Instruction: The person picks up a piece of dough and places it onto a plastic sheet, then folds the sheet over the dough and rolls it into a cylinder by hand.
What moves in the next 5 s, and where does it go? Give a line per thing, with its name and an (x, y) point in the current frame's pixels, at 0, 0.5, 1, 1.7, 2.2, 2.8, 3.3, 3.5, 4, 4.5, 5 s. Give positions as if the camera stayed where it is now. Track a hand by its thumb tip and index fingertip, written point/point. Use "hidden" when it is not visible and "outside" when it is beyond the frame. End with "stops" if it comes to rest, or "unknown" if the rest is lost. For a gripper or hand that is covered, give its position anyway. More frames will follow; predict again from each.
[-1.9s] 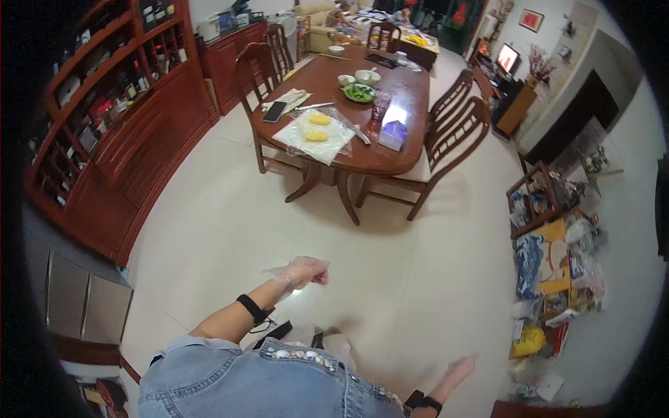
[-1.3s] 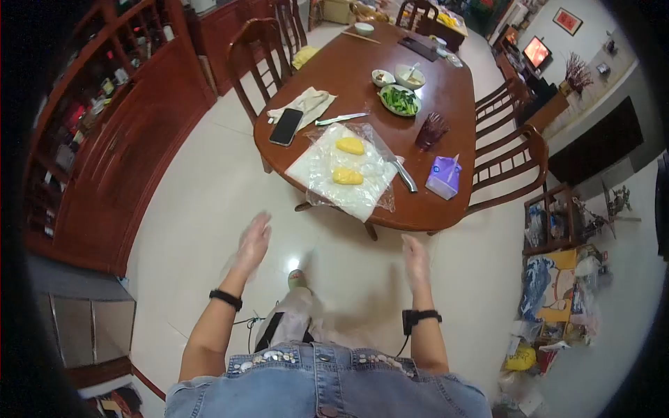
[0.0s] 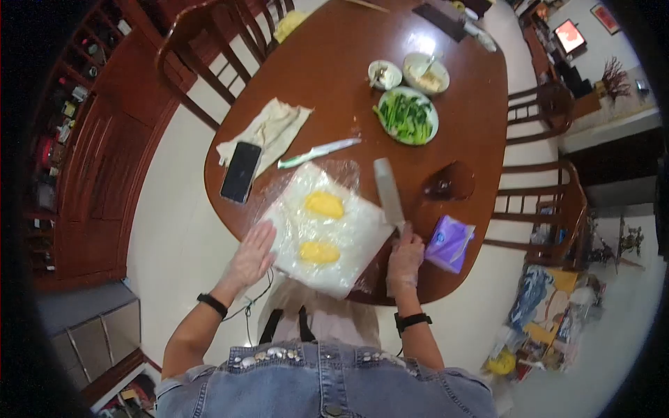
large steel kitchen knife: (392, 203) (400, 217) stops
yellow dough piece: (319, 252) (319, 252) (316, 251) (319, 247) (319, 247) (314, 246) (276, 253) (257, 261) (249, 239) (269, 224) (296, 223)
clear plastic sheet: (317, 258) (318, 248) (315, 243) (319, 242) (318, 249) (314, 252) (277, 262) (261, 269) (255, 248) (272, 233) (293, 230)
clear plastic sheet: (324, 196) (324, 196) (324, 196) (324, 196) (324, 196) (324, 196) (324, 196) (324, 196) (316, 221) (326, 213) (326, 213)
left hand: (271, 256)/(272, 229) (286, 194)/(285, 189) (266, 184)/(274, 185) (276, 195)/(285, 196) (293, 255)/(288, 250) (309, 253)/(307, 253) (250, 245)/(278, 233) (226, 252)/(252, 234) (214, 227)/(243, 208) (239, 205)/(266, 191) (272, 197)/(303, 190)
right hand: (397, 243)/(409, 225) (364, 216)/(376, 199) (380, 217)/(378, 214) (354, 257)/(355, 236) (368, 232)/(360, 237) (327, 251)/(327, 243) (296, 255)/(293, 240) (335, 183)/(348, 170) (321, 301)/(320, 299) (340, 226)/(344, 218) (311, 247)/(327, 217)

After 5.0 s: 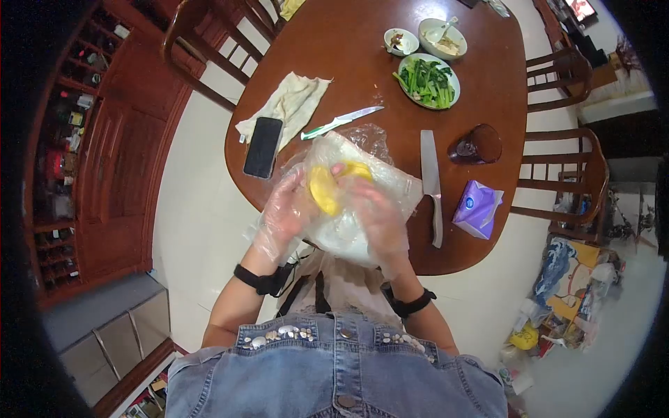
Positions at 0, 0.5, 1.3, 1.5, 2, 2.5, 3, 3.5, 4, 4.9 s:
yellow dough piece: (325, 191) (319, 198) (356, 173) (361, 172) (360, 177) stops
clear plastic sheet: (322, 199) (316, 203) (348, 176) (351, 175) (353, 179) (356, 183) (351, 200) (347, 212) (435, 220) (440, 217)
clear plastic sheet: (353, 165) (353, 165) (353, 165) (353, 165) (353, 165) (353, 165) (353, 165) (353, 165) (353, 165) (355, 189)
left hand: (299, 167)/(329, 158) (294, 177)/(322, 170) (381, 189)/(376, 184) (386, 195)/(381, 183) (327, 173)/(315, 168) (306, 162)/(304, 167) (306, 177)/(303, 176) (328, 200)/(337, 195) (296, 173)/(273, 163) (323, 161)/(323, 158)
right hand: (342, 215)/(357, 183) (341, 207)/(348, 184) (395, 229)/(389, 230) (403, 226)/(396, 227) (381, 179)/(393, 184) (406, 185)/(412, 176) (392, 204)/(408, 168) (359, 200)/(350, 191) (449, 249)/(455, 213) (396, 179)/(393, 175)

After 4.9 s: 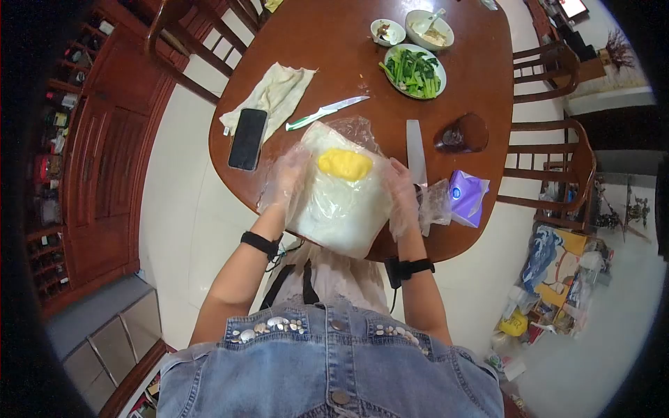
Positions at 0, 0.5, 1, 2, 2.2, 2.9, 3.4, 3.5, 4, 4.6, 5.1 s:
yellow dough piece: (345, 167) (344, 165) (347, 156) (345, 168) (345, 186) (354, 186) (334, 187) (335, 187) (345, 184) (344, 190) (341, 193)
yellow dough piece: (346, 159) (344, 158) (347, 152) (345, 161) (346, 178) hidden hidden hidden hidden hidden hidden
clear plastic sheet: (342, 179) (345, 173) (348, 164) (345, 183) (345, 195) (357, 178) (344, 177) (343, 176) (345, 181) (344, 187) (340, 190)
left hand: (309, 151)/(309, 149) (321, 155)/(322, 158) (345, 163)/(336, 150) (326, 220)/(318, 224) (320, 239)/(319, 241) (336, 153)/(343, 156) (328, 149)/(338, 153) (326, 148)/(337, 153) (343, 198)/(337, 152) (341, 202)/(340, 171) (331, 206)/(337, 175)
right hand: (382, 168)/(379, 165) (364, 172)/(365, 156) (359, 168)/(362, 150) (387, 195)/(385, 202) (388, 210)/(388, 222) (391, 190)/(385, 179) (337, 188)/(337, 170) (342, 188)/(339, 169) (351, 198)/(349, 167) (348, 187)/(346, 173) (343, 208)/(344, 177)

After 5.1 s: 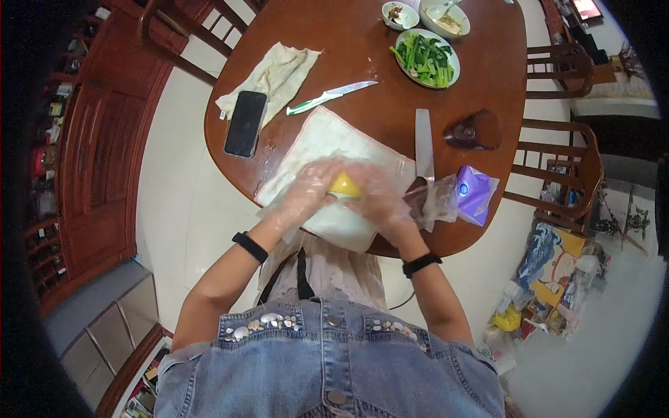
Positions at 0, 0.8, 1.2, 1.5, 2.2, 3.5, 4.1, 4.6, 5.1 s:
yellow dough piece: (344, 185) (350, 187) (349, 193) (354, 195) (351, 174) (349, 223) (352, 175) (350, 178) (348, 168)
clear plastic sheet: (344, 183) (350, 186) (349, 191) (354, 193) (351, 174) (346, 223) (352, 175) (350, 178) (343, 170)
left hand: (333, 198)/(340, 165) (342, 195)/(349, 174) (319, 201)/(326, 182) (339, 212)/(345, 178) (347, 158)/(345, 135) (322, 270)/(335, 245) (318, 175)/(320, 154) (328, 180)/(314, 157) (303, 180)/(304, 173)
right hand: (345, 201)/(348, 168) (357, 187)/(357, 175) (386, 197)/(382, 194) (362, 199)/(361, 178) (356, 141)/(366, 121) (352, 265)/(352, 240) (392, 179)/(391, 159) (380, 177)/(386, 164) (323, 174)/(333, 150)

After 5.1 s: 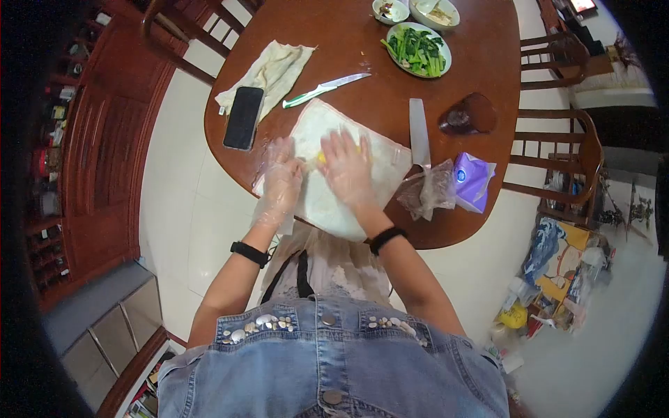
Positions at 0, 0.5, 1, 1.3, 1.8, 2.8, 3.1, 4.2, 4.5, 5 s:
yellow dough piece: (343, 157) (342, 147) (340, 166) (335, 179) stops
clear plastic sheet: (339, 159) (340, 147) (340, 166) (335, 178) (334, 176) (340, 175) (337, 160) (338, 165) (337, 166) (335, 175)
left hand: (299, 170)/(300, 163) (290, 154)/(290, 144) (300, 170)/(303, 159) (298, 178)/(304, 163) (301, 180)/(307, 173) (328, 167)/(319, 161) (315, 142)/(308, 145) (300, 189)/(302, 200) (299, 187)/(303, 195) (305, 213)/(306, 211)
right hand: (319, 162)/(328, 139) (380, 146)/(384, 128) (381, 167)/(383, 161) (380, 178)/(377, 165) (368, 173)/(365, 163) (362, 151)/(367, 155) (367, 112)/(373, 118) (386, 186)/(382, 192) (346, 208)/(336, 212) (340, 214)/(329, 210)

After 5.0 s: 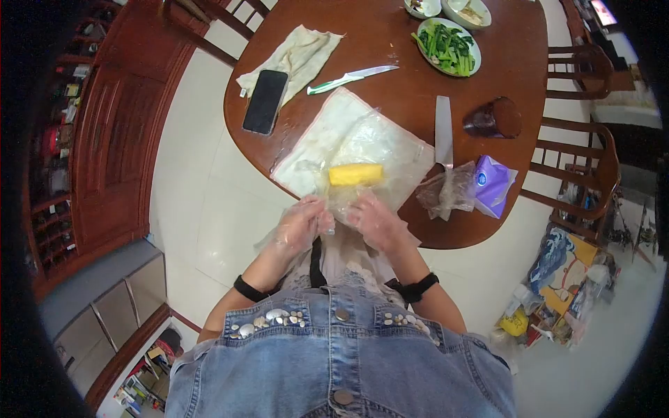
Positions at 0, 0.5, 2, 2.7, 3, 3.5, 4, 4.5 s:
clear plastic sheet: (358, 167) (358, 170) (345, 172) (346, 159) (353, 153) (352, 153) (347, 153) (343, 153)
left hand: (324, 204)/(324, 201) (313, 192)/(302, 184) (316, 223)/(315, 208) (321, 155)/(318, 153) (318, 146)/(316, 146) (314, 146)/(311, 147) (325, 141)/(326, 136) (308, 139)/(307, 140)
right hand: (359, 208)/(347, 202) (354, 209)/(350, 207) (354, 222)/(348, 223) (345, 202)/(355, 169) (324, 185)/(324, 162) (369, 176)/(384, 149) (358, 153)/(356, 134) (355, 139)/(357, 136)

